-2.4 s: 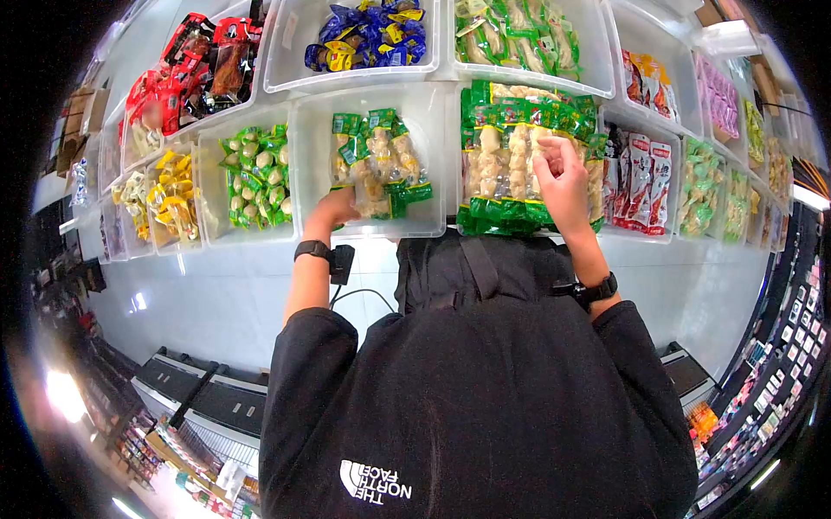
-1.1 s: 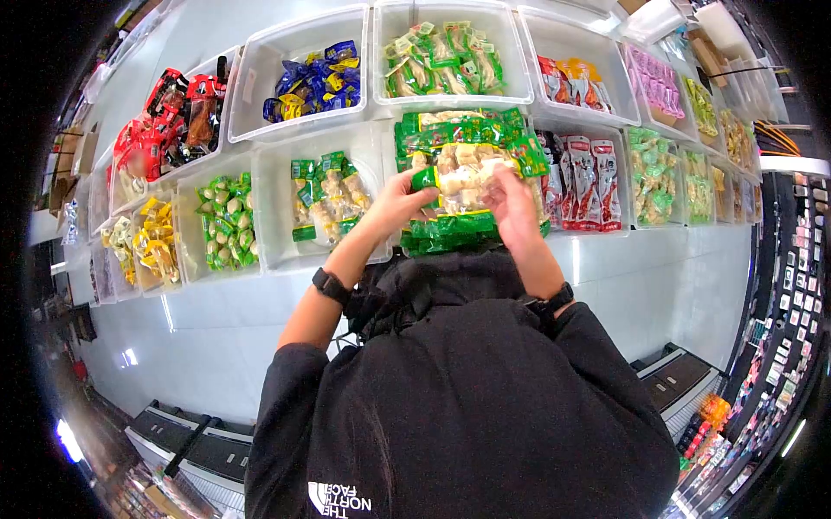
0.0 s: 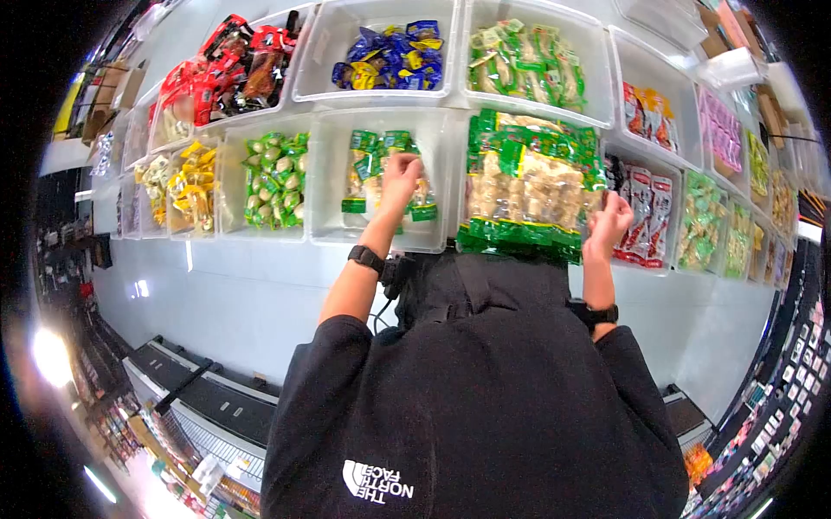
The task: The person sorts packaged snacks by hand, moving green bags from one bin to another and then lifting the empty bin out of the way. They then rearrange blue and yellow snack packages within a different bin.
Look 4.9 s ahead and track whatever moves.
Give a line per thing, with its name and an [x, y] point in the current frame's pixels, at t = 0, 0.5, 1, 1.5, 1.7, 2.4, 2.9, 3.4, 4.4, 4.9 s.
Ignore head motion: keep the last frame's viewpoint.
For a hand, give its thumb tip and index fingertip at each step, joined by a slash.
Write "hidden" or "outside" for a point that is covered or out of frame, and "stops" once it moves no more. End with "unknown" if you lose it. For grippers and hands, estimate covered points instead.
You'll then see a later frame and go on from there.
green-ended snack pack: [552, 171] [552, 171] [552, 171] [552, 171] [552, 171] [552, 171] [555, 161] [546, 132] stops
green-ended snack pack: hidden [399, 171] [400, 173] [440, 195] [512, 205] [550, 200] [549, 187] [544, 151] stops
left hand: [408, 162]/[405, 162] [412, 184]/[388, 177] [412, 178]/[391, 173] [425, 216]/[445, 202] [471, 221]/[486, 198] [522, 166]/[501, 150] [514, 137]/[507, 137] [498, 111]/[491, 119] [380, 185]/[363, 183] [396, 202]/[381, 195]
right hand: [620, 193]/[623, 200] [493, 173]/[492, 164] [418, 200]/[417, 188] [472, 171]/[478, 155] [563, 187]/[565, 178] [595, 199]/[597, 198] [599, 171]/[597, 170] [591, 145]/[595, 147] [613, 201]/[630, 201] [594, 194]/[609, 186]

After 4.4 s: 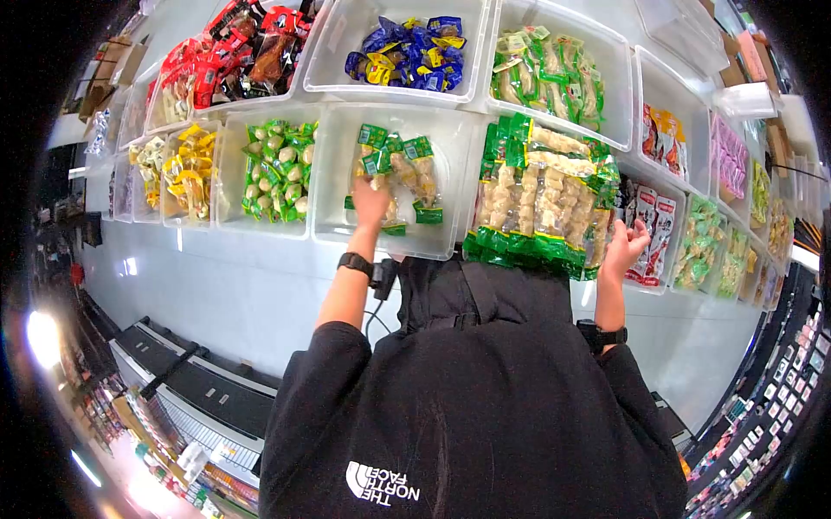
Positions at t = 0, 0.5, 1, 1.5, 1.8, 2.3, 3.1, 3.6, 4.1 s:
green-ended snack pack: [379, 184] [385, 184] [532, 207] [574, 194] [569, 192] [565, 178] stops
green-ended snack pack: [405, 173] [405, 173] [405, 173] [405, 173] [405, 173] [405, 170] [404, 167] [404, 163] [509, 195]
left hand: [382, 180]/[364, 177] [397, 199]/[382, 190] [497, 200]/[507, 189] [529, 191]/[545, 181] [510, 188]/[535, 175] [391, 178]/[388, 159] [417, 174]/[403, 177] [412, 173]/[408, 175] [481, 212]/[468, 185]
right hand: [618, 219]/[634, 221] [604, 214]/[619, 208] [559, 208]/[567, 188] [599, 193]/[608, 186] [601, 198]/[610, 193] [611, 210]/[632, 211] [511, 177]/[529, 144] [476, 196]/[477, 176] [514, 188]/[508, 174]

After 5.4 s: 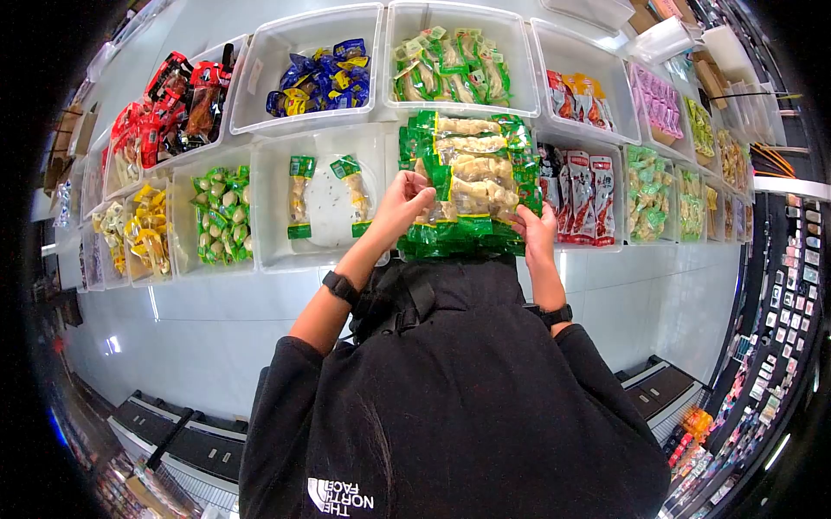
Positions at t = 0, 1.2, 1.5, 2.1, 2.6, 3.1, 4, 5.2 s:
green-ended snack pack: [480, 197] [470, 166] [470, 166] [470, 166] hidden hidden hidden hidden
green-ended snack pack: [356, 195] [356, 195] [356, 195] [349, 185] [436, 190] [479, 188] [480, 163] [480, 163]
green-ended snack pack: [299, 197] [299, 197] [299, 197] [299, 197] [299, 197] [299, 197] [299, 197] [313, 187]
left hand: [431, 186]/[427, 181] [383, 163]/[383, 162] [350, 202]/[336, 205] [353, 202]/[341, 197] [407, 225]/[402, 209] [435, 187]/[438, 179] [391, 175]/[386, 162] [318, 210]/[310, 210]
right hand: [521, 203]/[526, 195] [525, 146]/[551, 136] [504, 159]/[523, 143] [495, 179]/[499, 170] [430, 186]/[426, 182] [523, 188]/[518, 185] [524, 182]/[528, 180] [378, 226]/[379, 216]

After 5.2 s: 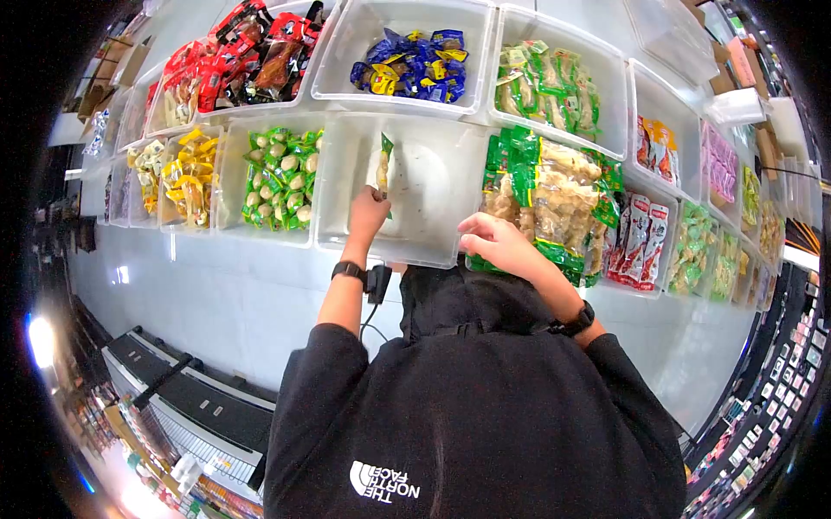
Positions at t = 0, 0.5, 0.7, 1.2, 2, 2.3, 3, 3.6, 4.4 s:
clear plastic bin: [400, 188] [400, 188] [400, 188] [400, 188] [400, 188] [400, 188] [400, 188] [392, 187] [330, 313]
green-ended snack pack: [383, 173] [524, 223] [545, 233] [562, 224] [558, 212] [558, 212] [558, 212] [558, 212] hidden
left hand: [385, 198]/[377, 195] [479, 247]/[484, 243] [513, 247]/[524, 239] [527, 232]/[541, 224] [396, 234]/[396, 229] [388, 242]/[388, 236] [360, 260]/[355, 264] [381, 236]/[391, 242] [341, 356]/[342, 326]
right hand: [461, 234]/[459, 222] [548, 212]/[540, 206] [591, 237]/[587, 227] [591, 231]/[593, 226] [589, 238]/[592, 236] [585, 234]/[588, 226] [578, 234]/[589, 227] [596, 269]/[609, 263] [397, 302]/[404, 245]

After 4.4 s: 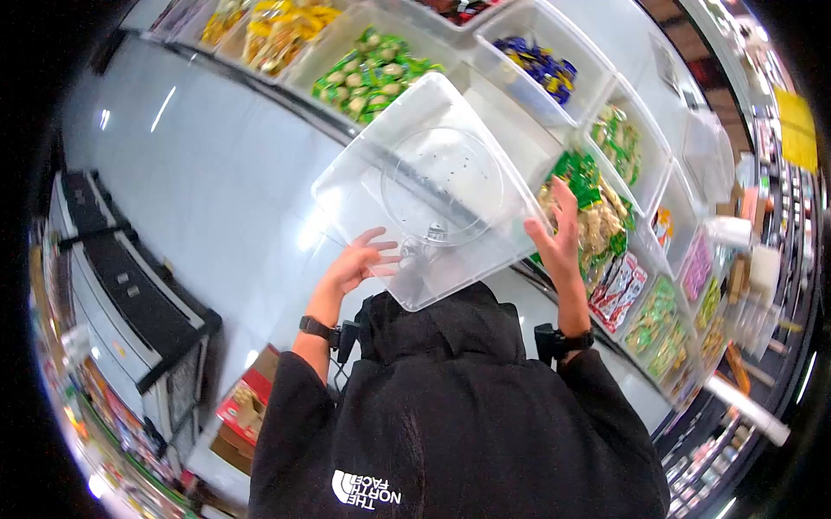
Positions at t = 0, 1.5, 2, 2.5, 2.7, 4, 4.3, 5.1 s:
clear plastic bin: [428, 192] [223, 432] [216, 410] [219, 445] [228, 402] [252, 350] [247, 351] [157, 324]
left hand: [377, 250]/[383, 225] [232, 417]/[244, 409] [226, 423]/[235, 410] [236, 428]/[229, 408] [240, 435]/[234, 413] [329, 357]/[323, 359] [318, 356]/[313, 359] [193, 326]/[187, 327]
right hand: [529, 208]/[551, 175] [209, 311]/[189, 276] [204, 357]/[172, 310] [218, 317]/[188, 269] [208, 256]/[188, 210] [324, 264]/[317, 268] [304, 284]/[305, 272] [196, 268]/[190, 261]

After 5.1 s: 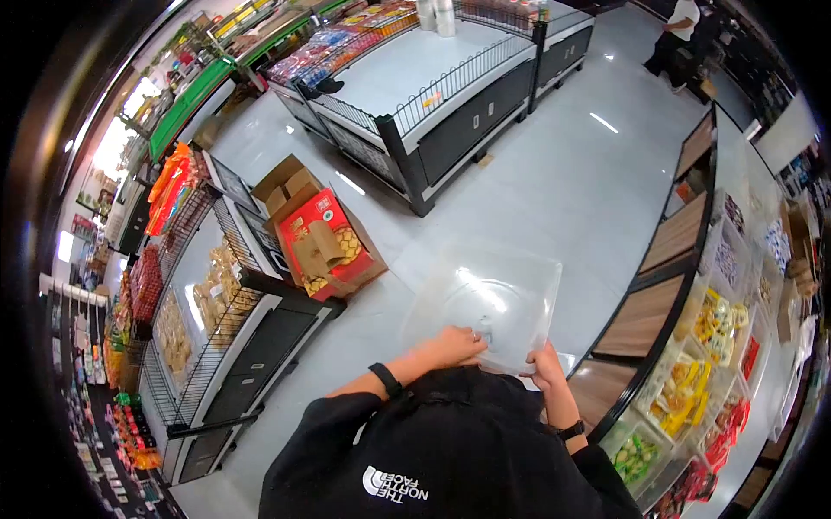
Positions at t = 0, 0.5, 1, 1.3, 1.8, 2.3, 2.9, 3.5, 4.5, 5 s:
clear plastic bin: [491, 309] [507, 220] [519, 174] [504, 169] [477, 121] [465, 119] [462, 140] [515, 204] [564, 177] [540, 192]
dark cleaning cloth: [328, 86] [328, 86] [328, 86] [328, 86] [342, 97] [350, 84] [478, 176] [491, 235] [489, 147] [486, 149]
left hand: [478, 355]/[477, 341] [351, 205]/[344, 204] [334, 96]/[334, 99] [333, 79]/[333, 81] [343, 96]/[341, 90] [358, 73]/[361, 76] [455, 197]/[467, 200] [488, 232]/[498, 240] [508, 138]/[540, 181] [488, 168]/[519, 179]
right hand: [528, 358]/[530, 330] [535, 258]/[541, 246] [526, 208]/[542, 205] [511, 188]/[531, 192] [450, 125]/[479, 123] [430, 137]/[456, 140] [421, 206]/[451, 202] [449, 257]/[477, 262] [505, 230]/[517, 208] [482, 226]/[497, 207]

